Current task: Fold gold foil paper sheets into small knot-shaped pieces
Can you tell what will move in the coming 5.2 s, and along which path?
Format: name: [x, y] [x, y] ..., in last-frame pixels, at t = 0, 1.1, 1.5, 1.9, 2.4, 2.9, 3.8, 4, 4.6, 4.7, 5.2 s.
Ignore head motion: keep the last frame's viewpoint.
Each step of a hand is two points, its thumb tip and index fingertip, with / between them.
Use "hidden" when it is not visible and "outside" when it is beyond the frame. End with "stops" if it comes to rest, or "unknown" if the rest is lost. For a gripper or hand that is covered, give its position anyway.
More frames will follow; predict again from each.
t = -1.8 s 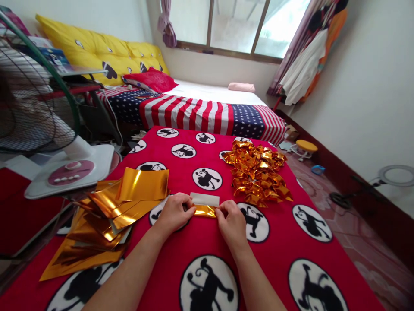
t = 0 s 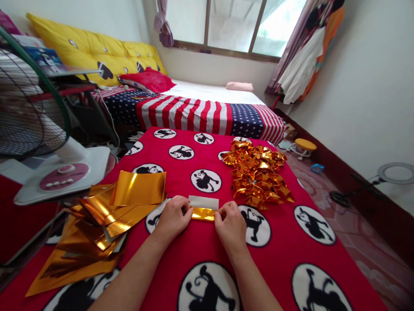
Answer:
left hand: [190, 208]/[187, 214] [189, 208]/[189, 209] [189, 208]/[192, 209] [200, 208]/[192, 210] [195, 212]/[191, 210] [191, 215]/[192, 209] [193, 216]/[191, 210] [188, 215]/[191, 210] [190, 214]/[192, 210] [184, 213]/[192, 210] [193, 213]/[192, 209]
right hand: [221, 212]/[220, 218] [220, 213]/[219, 214] [220, 213]/[213, 214] [210, 211]/[214, 214] [216, 214]/[213, 214] [215, 218]/[214, 214] [211, 219]/[213, 213] [217, 220]/[213, 213] [214, 218]/[213, 214] [220, 220]/[213, 214] [212, 217]/[213, 214]

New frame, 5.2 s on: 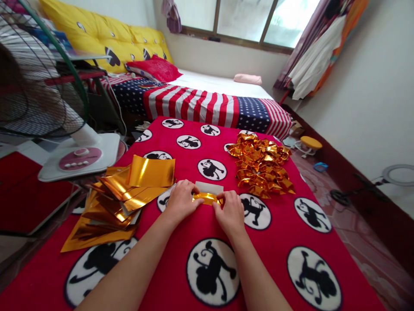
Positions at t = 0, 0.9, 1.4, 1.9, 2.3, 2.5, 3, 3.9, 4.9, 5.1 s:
left hand: [200, 197]/[198, 194] [203, 196]/[205, 194] [210, 214]/[215, 205] [209, 215]/[211, 212] [208, 211]/[212, 211] [209, 209]/[211, 211] [209, 207]/[211, 209] [209, 206]/[209, 209] stops
right hand: [217, 202]/[218, 199] [219, 189]/[221, 188] [227, 205]/[227, 205] [226, 213]/[217, 213] [223, 215]/[216, 212] [220, 216]/[216, 213] [218, 214]/[217, 215] [218, 213]/[218, 218] stops

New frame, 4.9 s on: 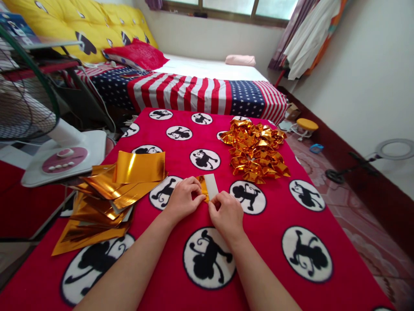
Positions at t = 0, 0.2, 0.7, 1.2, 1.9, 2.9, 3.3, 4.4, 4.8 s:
left hand: [204, 195]/[201, 199] [204, 196]/[201, 198] [204, 196]/[201, 198] [204, 196]/[201, 198] [204, 196]/[201, 198] [194, 193]/[202, 198] [197, 210]/[209, 198] [197, 214]/[206, 202] [205, 213]/[207, 202]
right hand: [213, 202]/[214, 208] [213, 202]/[215, 208] [212, 202]/[214, 208] [215, 205]/[214, 207] [213, 201]/[208, 202] [209, 208]/[204, 206] [209, 209]/[203, 202] [214, 216]/[205, 206] [223, 212]/[215, 205]

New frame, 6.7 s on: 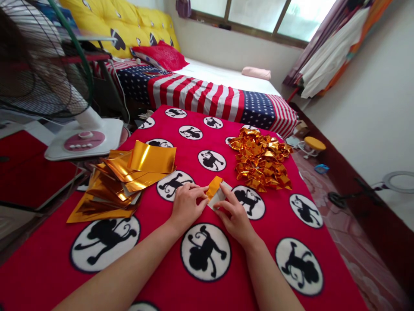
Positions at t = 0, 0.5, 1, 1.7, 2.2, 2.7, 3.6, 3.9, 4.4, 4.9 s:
left hand: [207, 199]/[209, 200] [207, 198]/[209, 200] [207, 198]/[208, 200] [207, 198]/[209, 201] [210, 199]/[208, 202] [211, 200]/[211, 198] [211, 200]/[214, 199] [212, 199]/[214, 197] [214, 194]/[216, 193] [211, 194]/[217, 194]
right hand: [219, 210]/[214, 209] [219, 206]/[213, 206] [215, 198]/[215, 202] [216, 197]/[216, 200] [216, 197]/[215, 200] [216, 197]/[216, 199] [226, 200]/[220, 197] [218, 198]/[218, 195] [227, 196]/[222, 193] [219, 201]/[211, 198]

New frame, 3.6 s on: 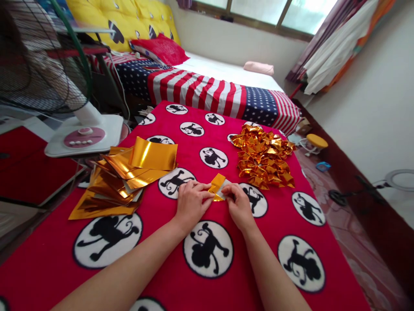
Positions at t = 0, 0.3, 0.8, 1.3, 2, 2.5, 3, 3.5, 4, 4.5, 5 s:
gold foil sheet with white backing: [219, 187] [219, 185] [223, 182] [224, 182] [225, 182] [225, 183] [219, 194] [218, 196] [216, 197] [219, 189] [215, 189]
left hand: [213, 197]/[216, 196] [214, 196]/[216, 194] [216, 191]/[218, 190] [213, 191]/[219, 191] [214, 190]/[218, 190] [215, 191]/[218, 191] [209, 185]/[211, 191] [214, 186]/[212, 190] [214, 184]/[217, 188] [219, 190]/[219, 186] [216, 194]/[219, 192]
right hand: [229, 197]/[223, 194] [220, 195]/[220, 192] [230, 193]/[225, 190] [221, 198]/[213, 195] [223, 198]/[220, 197] [230, 194]/[229, 193] [236, 194]/[226, 187] [234, 198]/[225, 196] [232, 206]/[223, 194] [229, 203]/[223, 191] [228, 204]/[220, 193]

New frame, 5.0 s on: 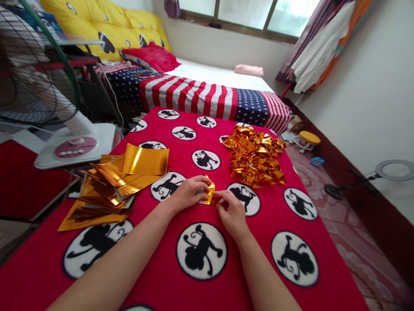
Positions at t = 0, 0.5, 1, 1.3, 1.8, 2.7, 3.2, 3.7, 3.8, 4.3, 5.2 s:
left hand: [208, 196]/[211, 194] [206, 200]/[206, 203] [202, 200]/[203, 203] [202, 201]/[203, 203] [200, 201]/[202, 205] [201, 200]/[203, 200] [201, 196]/[201, 199] [201, 195]/[200, 198] [201, 195]/[200, 199] [200, 195]/[200, 199] [199, 196]/[205, 197]
right hand: [221, 205]/[212, 194] [213, 200]/[209, 202] [211, 204]/[209, 206] [211, 201]/[210, 205] [211, 203]/[208, 205] [211, 199]/[212, 204] [211, 197]/[212, 203] [212, 197]/[212, 201] [213, 197]/[212, 202] [212, 197]/[211, 201] [212, 196]/[209, 197]

